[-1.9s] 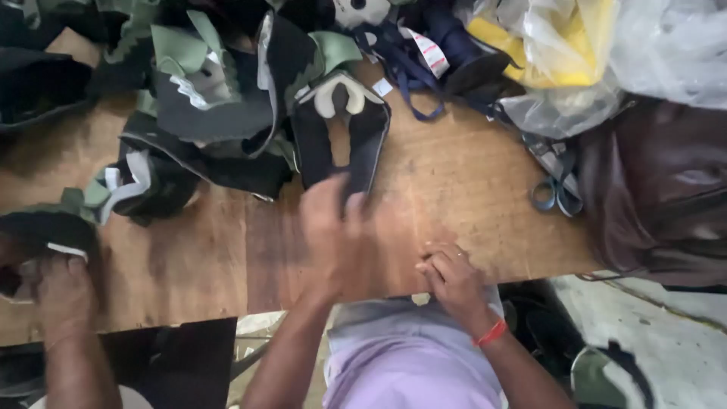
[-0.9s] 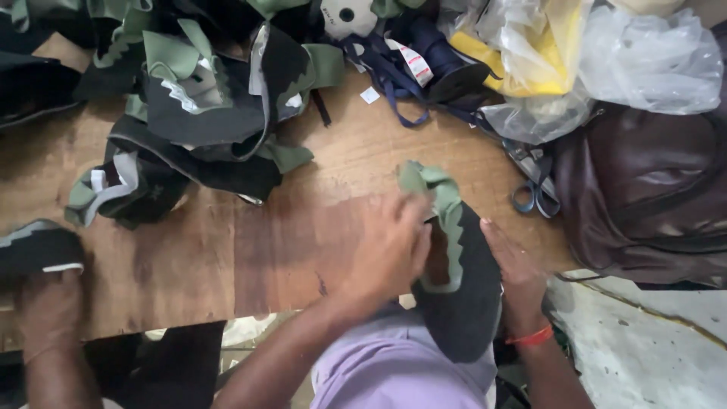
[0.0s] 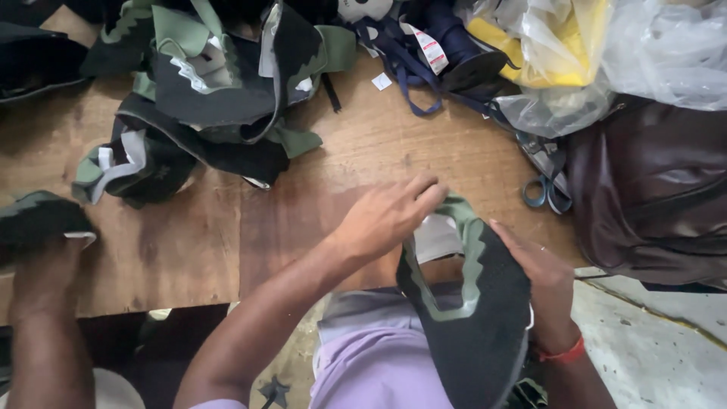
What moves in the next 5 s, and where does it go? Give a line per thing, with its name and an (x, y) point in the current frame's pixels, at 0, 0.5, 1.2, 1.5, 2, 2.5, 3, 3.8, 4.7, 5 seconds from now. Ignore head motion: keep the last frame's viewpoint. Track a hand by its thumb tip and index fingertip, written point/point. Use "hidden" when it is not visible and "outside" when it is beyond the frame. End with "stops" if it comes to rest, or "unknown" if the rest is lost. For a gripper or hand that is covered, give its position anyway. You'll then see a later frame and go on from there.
black and green shoe upper: (468, 293) (448, 196) (415, 152) (442, 167) (441, 175) (441, 185) (434, 179) (457, 168) (442, 192) (458, 188)
left hand: (421, 212)/(440, 191) (416, 179)/(438, 172) (408, 208)/(419, 190) (421, 204)/(422, 198) (416, 205)/(423, 189) (418, 217)/(425, 202) (439, 220)/(435, 208) (439, 205)/(435, 198) (430, 225)/(431, 198) (442, 234)/(443, 231)
right hand: (493, 257)/(495, 218) (489, 202)/(488, 198) (423, 186)/(416, 179) (461, 184)/(457, 169) (451, 199)/(461, 200) (468, 218)/(467, 217) (433, 196)/(433, 182) (444, 182)/(441, 167) (433, 207)/(428, 189) (444, 211)/(444, 201)

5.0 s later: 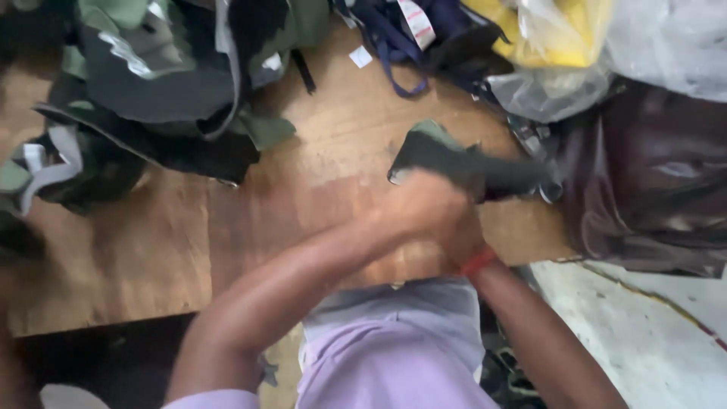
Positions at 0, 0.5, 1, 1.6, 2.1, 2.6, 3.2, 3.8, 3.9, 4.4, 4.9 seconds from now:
black and green shoe upper: (460, 165) (434, 131) (424, 137) (433, 144) (419, 163) (431, 156) (431, 174) (429, 166) (434, 165) (414, 129) (376, 145)
left hand: (444, 217)/(445, 213) (402, 177)/(411, 167) (415, 182)/(422, 149) (423, 162)/(428, 148) (401, 203)/(414, 186) (426, 176)/(427, 171) (412, 225)/(425, 203) (399, 218)/(390, 217) (397, 219)/(390, 217) (420, 210)/(424, 207) (377, 181)/(383, 170)
right hand: (445, 191)/(445, 179) (444, 195)/(432, 165) (446, 193)/(435, 172) (447, 188)/(440, 170) (439, 202)/(434, 171) (443, 197)/(436, 179) (437, 218)/(429, 183) (444, 201)/(442, 181) (456, 217)/(457, 184) (407, 196)/(407, 169) (402, 171)/(400, 153)

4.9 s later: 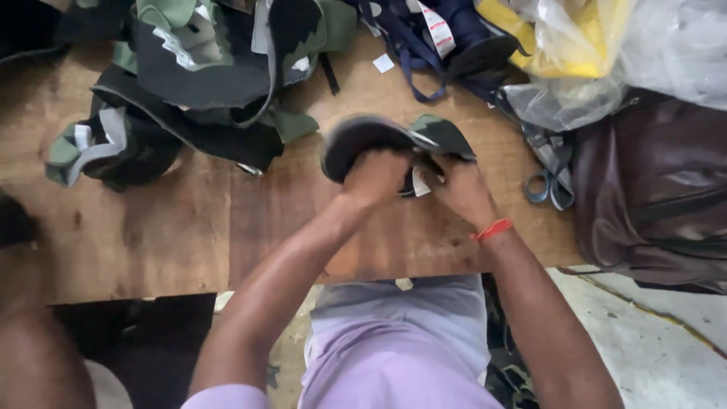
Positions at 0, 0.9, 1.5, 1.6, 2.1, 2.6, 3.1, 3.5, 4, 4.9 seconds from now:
black and green shoe upper: (400, 142) (441, 152) (438, 155) (431, 153) (428, 141) (413, 154) (412, 149) (415, 152) (412, 157) (404, 170)
left hand: (398, 176)/(405, 166) (456, 170)/(452, 179) (446, 166)/(439, 179) (443, 165)/(432, 176) (430, 163)/(434, 162) (416, 175)/(432, 153) (432, 170)/(431, 163) (423, 167)/(426, 159) (423, 175)/(433, 158) (415, 192)/(421, 161)
right hand: (424, 168)/(423, 151) (469, 161)/(469, 151) (475, 160)/(461, 147) (460, 169)/(457, 153) (460, 181)/(457, 170) (451, 181)/(450, 165) (451, 172)/(450, 162) (452, 182)/(453, 174) (448, 184)/(445, 170) (445, 200)/(447, 191)

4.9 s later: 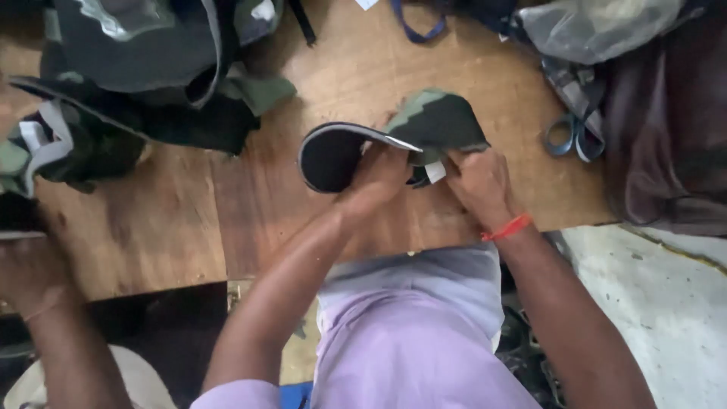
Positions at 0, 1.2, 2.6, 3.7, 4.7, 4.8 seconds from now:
black and green shoe upper: (394, 136) (415, 123) (411, 122) (406, 122) (417, 119) (403, 125)
left hand: (407, 160)/(412, 124) (429, 152)/(437, 118) (401, 142)/(418, 115) (400, 150)/(407, 111) (414, 191)/(411, 168) (421, 191)/(420, 158)
right hand: (440, 166)/(442, 155) (470, 158)/(465, 155) (456, 158)/(444, 138) (409, 199)/(418, 149) (403, 151)/(396, 125) (402, 186)/(395, 160)

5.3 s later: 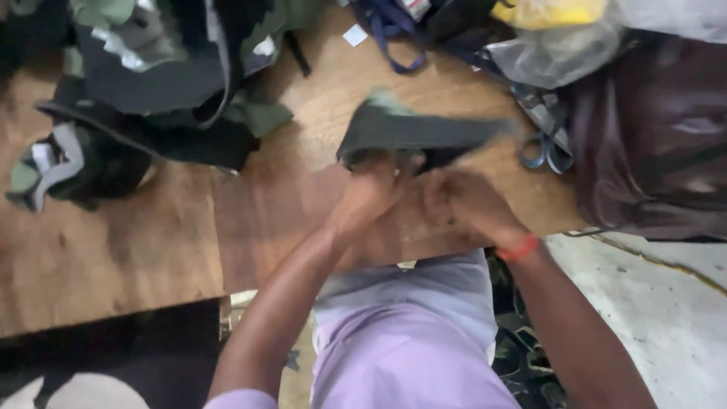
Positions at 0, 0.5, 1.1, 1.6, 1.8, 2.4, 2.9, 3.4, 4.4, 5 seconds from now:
black and green shoe upper: (415, 134) (442, 142) (452, 145) (445, 144) (448, 143) (446, 149) (448, 144) (457, 148) (446, 161) (453, 170)
left hand: (416, 163)/(401, 143) (426, 186)/(411, 143) (409, 157)/(412, 148) (401, 150)/(406, 137) (397, 148)/(398, 142) (394, 168)/(401, 158) (411, 164)/(410, 158) (405, 193)/(413, 179) (446, 226)/(441, 178) (452, 256)/(435, 229)
right hand: (433, 211)/(431, 204) (451, 172)/(433, 150) (432, 140)/(440, 130) (389, 162)/(404, 125) (401, 147)/(411, 121) (424, 141)/(424, 124) (440, 153)/(435, 136) (439, 152)/(434, 133) (445, 231)/(438, 208) (416, 194)/(405, 179)

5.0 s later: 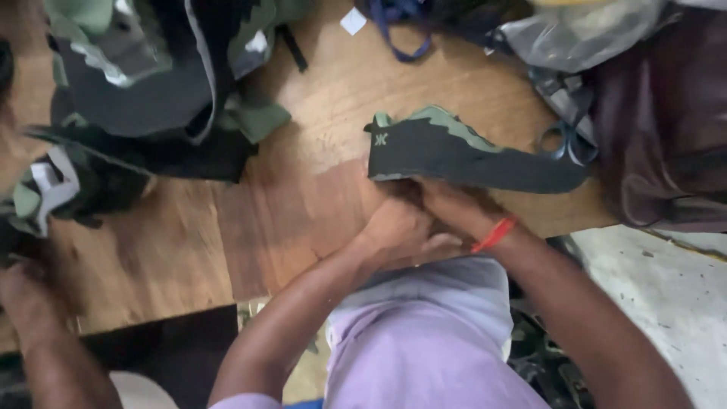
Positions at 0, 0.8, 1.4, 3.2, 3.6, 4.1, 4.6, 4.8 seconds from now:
black and green shoe upper: (457, 153) (458, 81) (483, 181) (674, 340) (674, 340) (674, 340) hidden hidden
black and green shoe upper: (236, 32) (236, 32) (236, 32) outside (437, 66) (447, 231) (425, 162) (405, 135)
left hand: (457, 243)/(440, 214) (385, 162)/(353, 119) (497, 255)/(490, 227) outside (377, 142)/(380, 141) (405, 177)/(362, 113) (365, 149)/(388, 142) (415, 260)/(420, 253)
right hand: (420, 177)/(408, 160) (435, 148)/(432, 113) (553, 168)/(493, 175) (698, 277)/(702, 261) (483, 210)/(567, 152) (491, 218)/(475, 184) (488, 163)/(460, 125) (481, 142)/(479, 145)

